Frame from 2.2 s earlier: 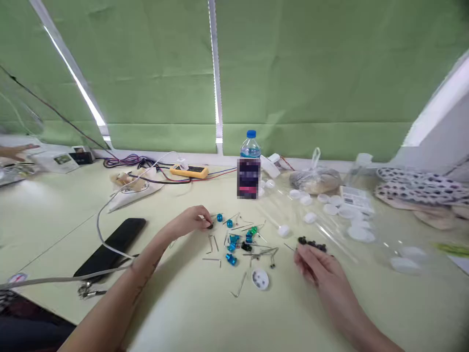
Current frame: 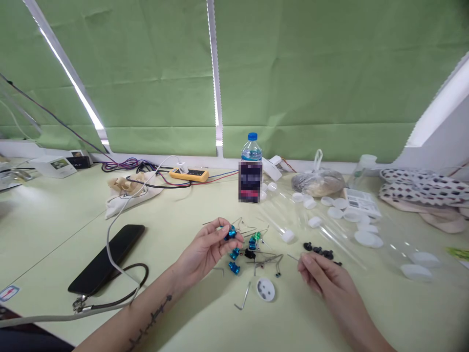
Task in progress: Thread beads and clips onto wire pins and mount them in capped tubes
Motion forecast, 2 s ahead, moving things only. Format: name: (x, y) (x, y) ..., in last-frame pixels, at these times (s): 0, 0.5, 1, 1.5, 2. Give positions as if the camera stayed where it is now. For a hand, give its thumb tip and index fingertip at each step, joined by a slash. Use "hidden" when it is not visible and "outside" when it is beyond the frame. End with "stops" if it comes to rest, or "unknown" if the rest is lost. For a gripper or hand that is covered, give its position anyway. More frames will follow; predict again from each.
silver hex key: (293, 258) (293, 261) (275, 285) (274, 288) (275, 301)
blue metal bead: (232, 233) (247, 254) (262, 278) (261, 284) hidden
left hand: (231, 228)/(233, 230) (248, 252)/(249, 249) (273, 294)/(267, 278) (271, 301)/(273, 290) (272, 295)/(271, 313)
right hand: (302, 255)/(302, 277) (298, 262)/(295, 278) (283, 288)/(297, 318) (282, 283)/(292, 317) (292, 310)/(280, 305)

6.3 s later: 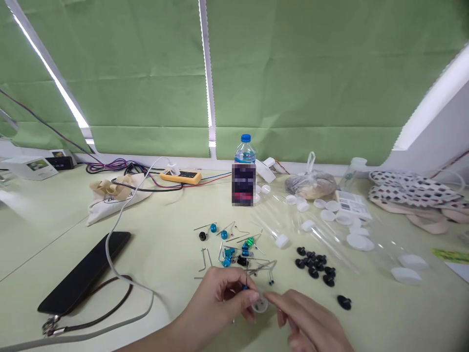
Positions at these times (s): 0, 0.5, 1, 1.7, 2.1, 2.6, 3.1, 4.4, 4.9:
silver hex key: (270, 306) (272, 307) (268, 300) (292, 254) stops
blue metal bead: (245, 288) (246, 291) hidden hidden hidden (184, 225) (183, 214) hidden hidden
left hand: (262, 295)/(258, 304) (262, 296)/(258, 308) (260, 294)/(260, 308) (258, 290)/(267, 300) (246, 266)/(247, 288) (199, 223)/(191, 236) (190, 215)/(190, 216) (201, 231)/(198, 231) (199, 226)/(201, 232)

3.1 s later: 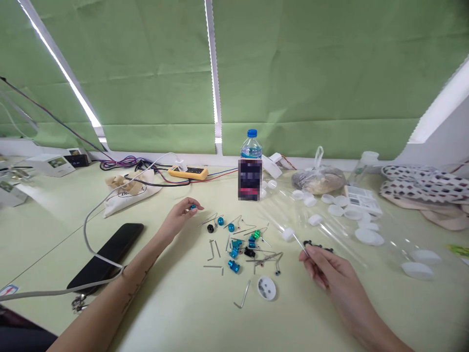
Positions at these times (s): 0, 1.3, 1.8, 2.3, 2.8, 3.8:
left hand: (200, 208)/(199, 209) (210, 223)/(207, 224) (208, 219)/(210, 225) (211, 223)/(218, 216) (214, 225)/(217, 218) (216, 229)/(216, 222)

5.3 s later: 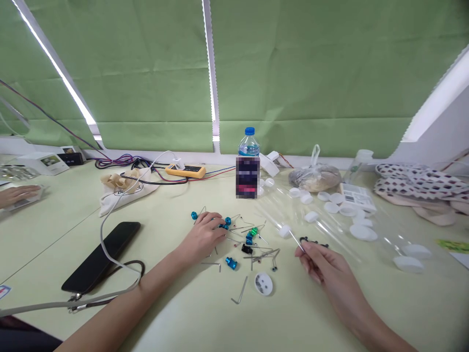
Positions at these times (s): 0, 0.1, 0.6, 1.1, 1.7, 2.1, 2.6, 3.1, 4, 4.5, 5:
green metal bead: (254, 232) (254, 232) (254, 232) (254, 232) (254, 232) (254, 232) (254, 232) (254, 232) (255, 228) (253, 228) (246, 220)
left hand: (226, 234)/(227, 236) (225, 233)/(229, 234) (226, 240)/(237, 230) (229, 244)/(238, 229) (236, 256)/(248, 234) (233, 243)/(245, 241) (244, 235)/(244, 240) (250, 233)/(250, 231) (250, 231)/(255, 233) (253, 234)/(253, 231) (245, 223)/(247, 219)

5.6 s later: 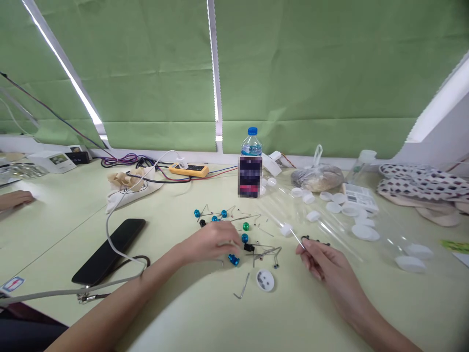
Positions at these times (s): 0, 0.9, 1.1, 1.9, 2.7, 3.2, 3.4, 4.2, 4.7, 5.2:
silver hex key: (298, 240) (296, 238) (296, 238) (280, 269) hidden hidden hidden hidden hidden hidden
blue metal bead: (245, 238) (245, 238) (245, 238) (245, 238) (245, 238) (245, 238) (245, 238) (262, 217) (300, 245) (314, 255)
blue metal bead: (234, 259) (229, 245) hidden hidden (295, 254) stops
black metal bead: (249, 247) (249, 247) (249, 247) (239, 250) (234, 247) (234, 247) (234, 247) (233, 245) (239, 232) (290, 248)
left hand: (242, 250)/(242, 251) (231, 247)/(236, 242) (241, 246)/(246, 243) (240, 252)/(240, 252) (217, 218)/(226, 199) (213, 211)/(222, 200) (222, 219)/(228, 215) (231, 244)/(233, 246) (235, 231)/(239, 233) (290, 250)/(287, 257)
right hand: (304, 238)/(297, 257) (305, 237)/(298, 256) (304, 238)/(298, 257) (283, 262)/(281, 269) (278, 265)/(264, 255) (261, 248)/(253, 242) (263, 245)/(251, 238) (264, 218)/(259, 220) (302, 245)/(296, 250) (319, 255)/(313, 259)

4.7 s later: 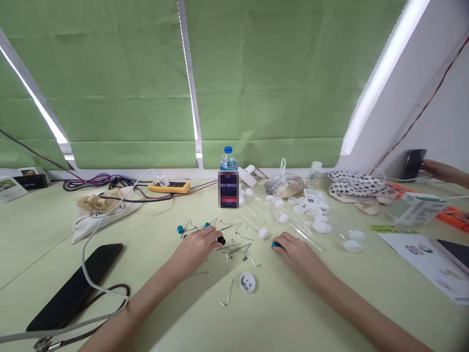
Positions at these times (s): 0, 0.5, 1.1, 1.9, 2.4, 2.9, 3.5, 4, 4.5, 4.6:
blue metal bead: (207, 225) (207, 225) (207, 225) (207, 225) (207, 225) (207, 225) (213, 216) (294, 246) (288, 249) (288, 249)
blue metal bead: (275, 244) (286, 252) (287, 266) stops
black metal bead: (221, 241) (266, 248) (277, 251) stops
blue metal bead: (204, 235) (204, 235) (204, 235) (204, 235) (204, 235) (203, 235) (202, 231) (261, 228) (284, 232) (285, 234)
pile of black clips: (288, 243) (288, 243) (308, 253) (310, 251) (308, 248) (310, 253) (314, 261) stops
left hand: (218, 239)/(221, 242) (266, 250)/(264, 256) (272, 238)/(270, 244) (297, 240)/(294, 244) (234, 210)/(241, 209) (198, 238)/(203, 233) (198, 232)/(202, 235) (257, 229)/(259, 230) (281, 234)/(284, 234) (284, 236)/(286, 236)
right hand: (276, 243)/(272, 249) (289, 250)/(286, 255) (307, 240)/(307, 250) (314, 262)/(304, 251) (315, 266)/(304, 242) (280, 239)/(272, 238) (210, 222)/(210, 213) (291, 243)/(290, 238) (286, 240)/(285, 238) (290, 236)/(284, 234)

